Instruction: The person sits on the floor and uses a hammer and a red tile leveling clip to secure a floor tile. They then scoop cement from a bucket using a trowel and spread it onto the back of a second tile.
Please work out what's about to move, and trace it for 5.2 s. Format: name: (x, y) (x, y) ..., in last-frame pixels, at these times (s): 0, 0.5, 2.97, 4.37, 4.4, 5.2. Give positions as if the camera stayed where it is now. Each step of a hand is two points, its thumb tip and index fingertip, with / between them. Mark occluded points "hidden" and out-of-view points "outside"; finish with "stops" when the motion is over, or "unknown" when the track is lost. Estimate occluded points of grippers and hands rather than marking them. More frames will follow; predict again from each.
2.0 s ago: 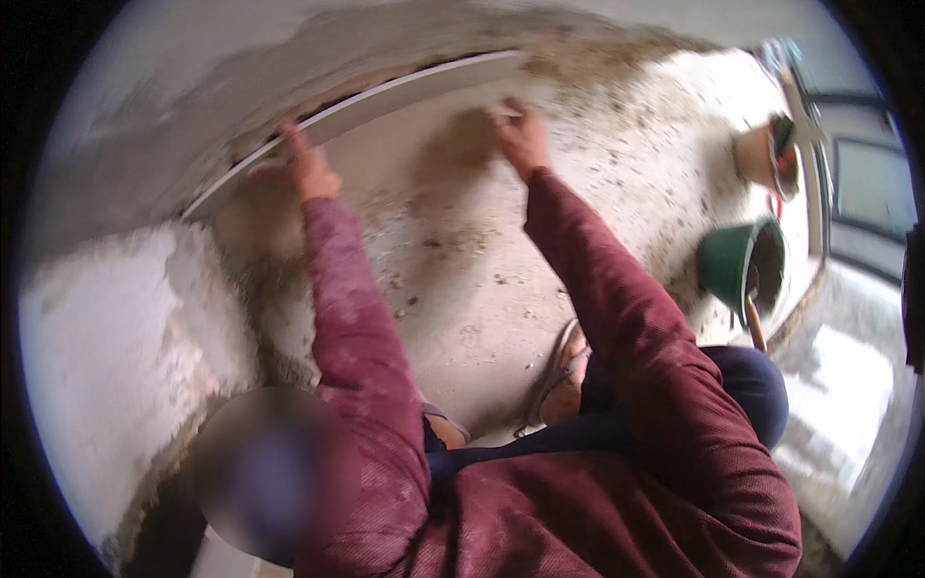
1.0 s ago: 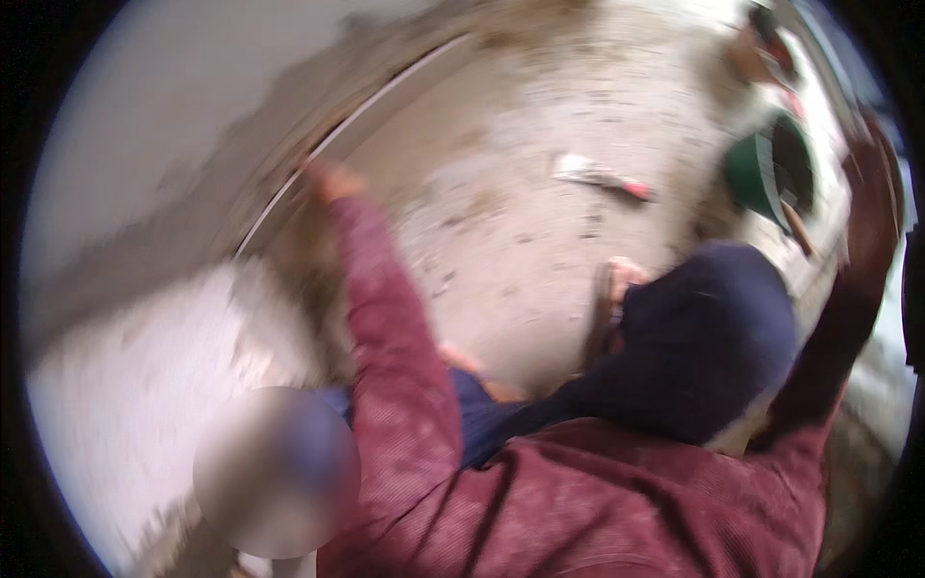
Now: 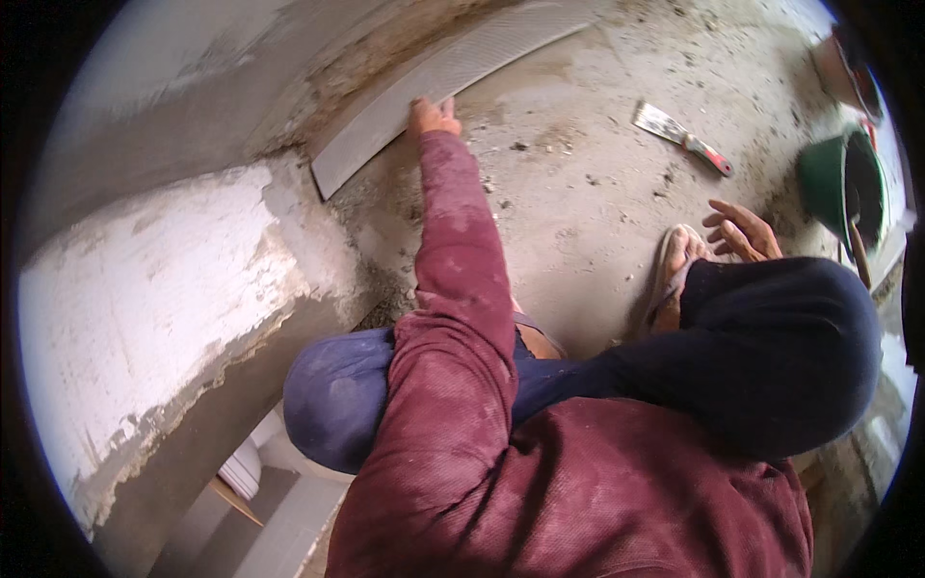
chisel with red hand guard: hidden hidden hidden (341, 145) (344, 147) (346, 125)
wooden-handled ball-peen hammer: (794, 227) (794, 227) hidden hidden hidden (378, 166)
left hand: (448, 103)/(419, 98) (383, 92)/(404, 106) unknown
right hand: (725, 217)/(711, 202) (684, 257)/(682, 245) unknown

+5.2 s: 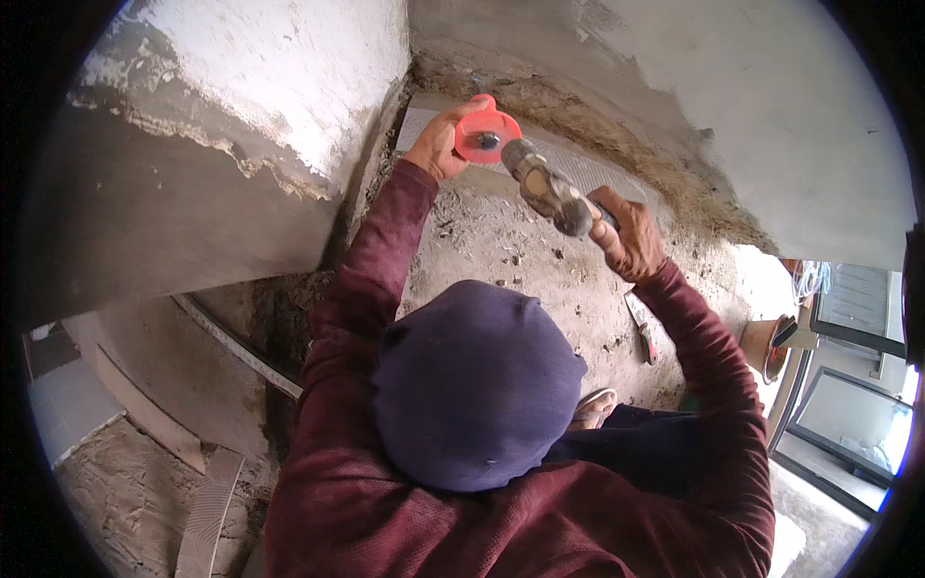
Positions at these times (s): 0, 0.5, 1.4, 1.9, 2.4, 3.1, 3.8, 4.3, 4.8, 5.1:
chisel with red hand guard: (486, 127) (496, 127) (500, 135) (504, 134) (502, 132) (494, 132) (447, 138) (439, 141) (434, 138) (431, 128)
wooden-handled ball-peen hammer: (585, 211) (603, 209) (584, 209) (599, 260) (596, 239) (577, 220) (546, 205) (510, 225) (494, 226) (507, 190)
left hand: (479, 102)/(489, 103) (491, 98)/(499, 99) (502, 111)/(504, 108) (503, 110)/(504, 111) (502, 108)/(503, 105) (494, 105)/(498, 108) (437, 106)/(452, 116) (426, 106)/(443, 115) (427, 101)/(440, 112) (426, 96)/(437, 110)
right hand: (588, 232)/(586, 211) (594, 227)/(592, 208) (586, 227)/(592, 206) (590, 277)/(596, 224) (583, 249)/(594, 206) (568, 234)/(583, 204) (540, 235)/(560, 198) (504, 261)/(528, 205) (486, 261)/(514, 210) (492, 221)/(532, 189)

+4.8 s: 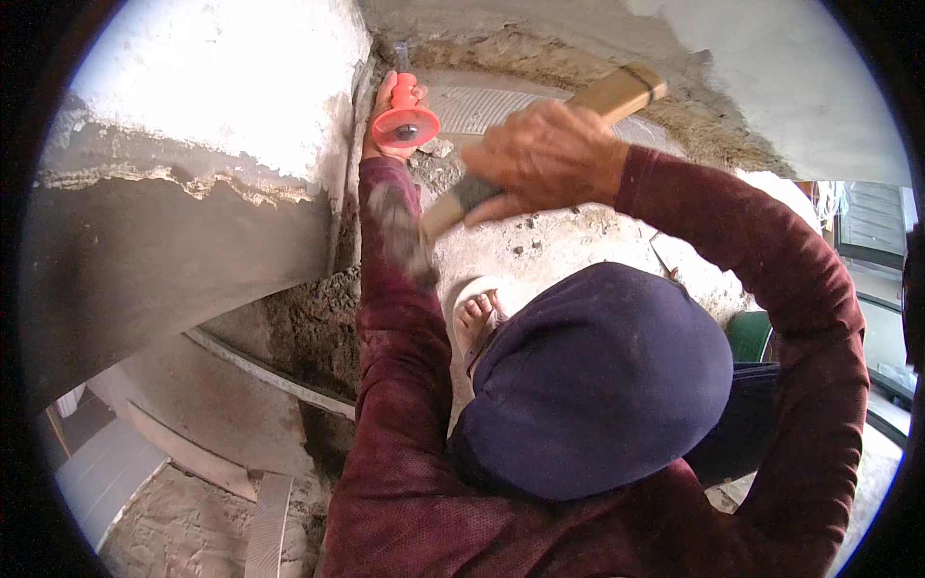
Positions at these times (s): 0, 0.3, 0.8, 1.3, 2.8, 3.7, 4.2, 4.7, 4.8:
wooden-handled ball-peen hammer: (480, 188) (488, 146) (480, 189) (479, 178) (541, 191) (493, 235) (500, 153) (497, 208) (505, 145)
left hand: (387, 76)/(405, 85) (385, 72)/(401, 83) (383, 67)/(399, 80) (377, 70)/(397, 81) (403, 90)/(419, 98) (400, 86)/(414, 98) (404, 81)/(417, 92) (392, 77)/(408, 82) (392, 79)/(409, 82)
right hand: (478, 228)/(499, 166) (478, 183)/(516, 139) (475, 221)/(498, 165) (467, 193)/(496, 132) (531, 223)/(567, 180) (500, 250)/(507, 192) (490, 197)/(521, 157) (499, 227)/(511, 172) (492, 199)/(520, 153)

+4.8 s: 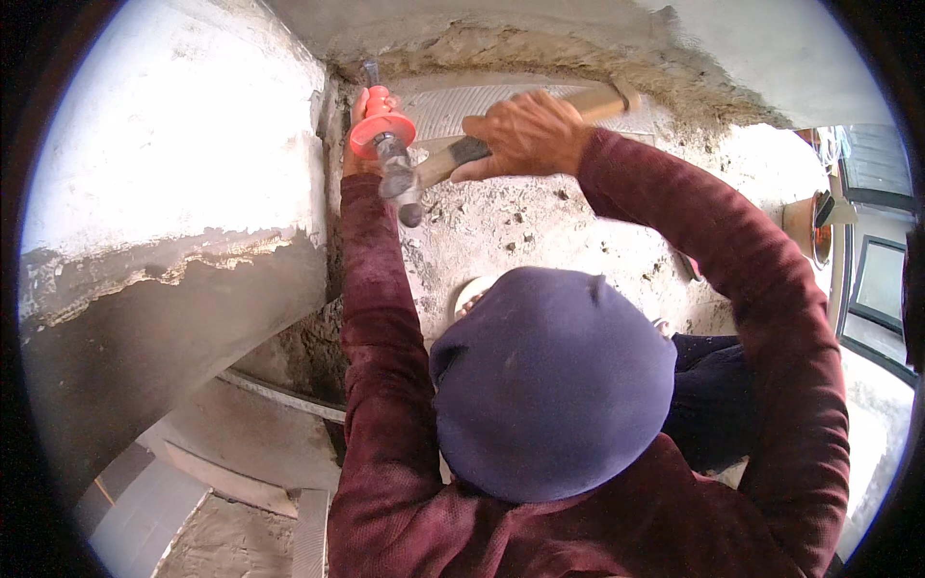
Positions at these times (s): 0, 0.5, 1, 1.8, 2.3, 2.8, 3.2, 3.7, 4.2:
chisel with red hand guard: (380, 118) (490, 121) (506, 78) (501, 69) (488, 92) (468, 94) (459, 94) (463, 95) (476, 86)
wooden-handled ball-peen hammer: (470, 149) (596, 134) (653, 158) (592, 110) (587, 155) (572, 154) (560, 154) (589, 201) (577, 151)
left hand: (357, 97)/(375, 96) (459, 88)/(483, 93) (469, 52)/(480, 55) (478, 45)/(490, 50) (461, 62)/(476, 70) (444, 63)/(459, 72) (440, 64)/(456, 73) (436, 66)/(450, 73) (448, 64)/(461, 66)
right hand: (464, 207)/(489, 153) (612, 163)/(584, 154) (639, 195)/(625, 163) (604, 142)/(618, 131) (578, 183)/(597, 145) (561, 187)/(584, 149) (552, 187)/(575, 158) (577, 208)/(576, 158) (579, 182)/(588, 153)

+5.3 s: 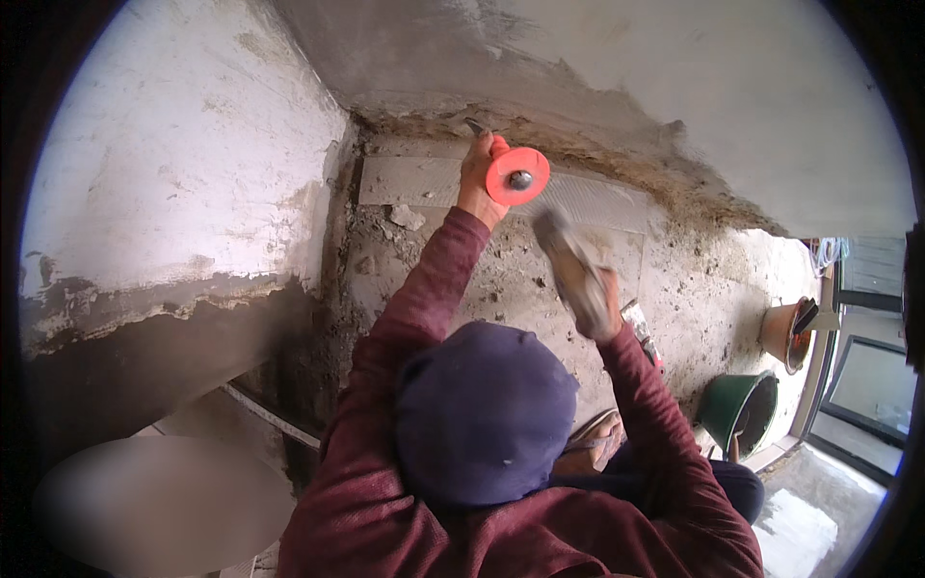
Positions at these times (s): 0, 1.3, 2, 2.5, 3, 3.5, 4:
chisel with red hand guard: (510, 166) (581, 213) (579, 205) (582, 210) (583, 204) stops
wooden-handled ball-peen hammer: (585, 289) (673, 320) (635, 346) (645, 288) (636, 327) (648, 282) (656, 337)
left hand: (479, 133)/(492, 141) (571, 171)/(583, 189) (568, 165)/(581, 181) stops
right hand: (563, 287)/(565, 269) (667, 320)/(671, 299) (620, 370)/(636, 322) (622, 318)/(639, 294) (621, 354)/(636, 309) (623, 327)/(642, 297) (643, 352)/(647, 306)

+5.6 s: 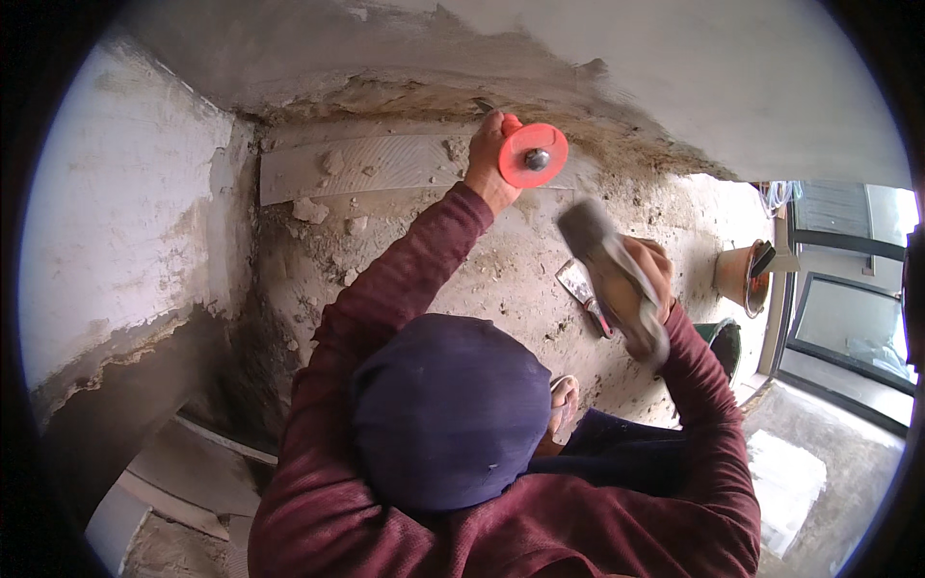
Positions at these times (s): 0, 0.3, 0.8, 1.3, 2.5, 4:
chisel with red hand guard: (526, 147) (529, 153) (517, 149) (517, 143) (504, 175) (518, 160)
wooden-handled ball-peen hammer: (629, 289) (609, 258) (619, 268) (577, 214) (606, 296) (584, 274)
left hand: (488, 114)/(502, 123) (494, 115)/(508, 124) (484, 119)/(498, 130) (486, 112)/(501, 120) (495, 135)/(512, 146) (495, 127)/(509, 137)
right hand: (592, 293)/(597, 255) (580, 263)/(587, 250) (587, 268)/(586, 246) (570, 242)/(574, 229) (583, 328)/(602, 284) (564, 294)/(584, 260)

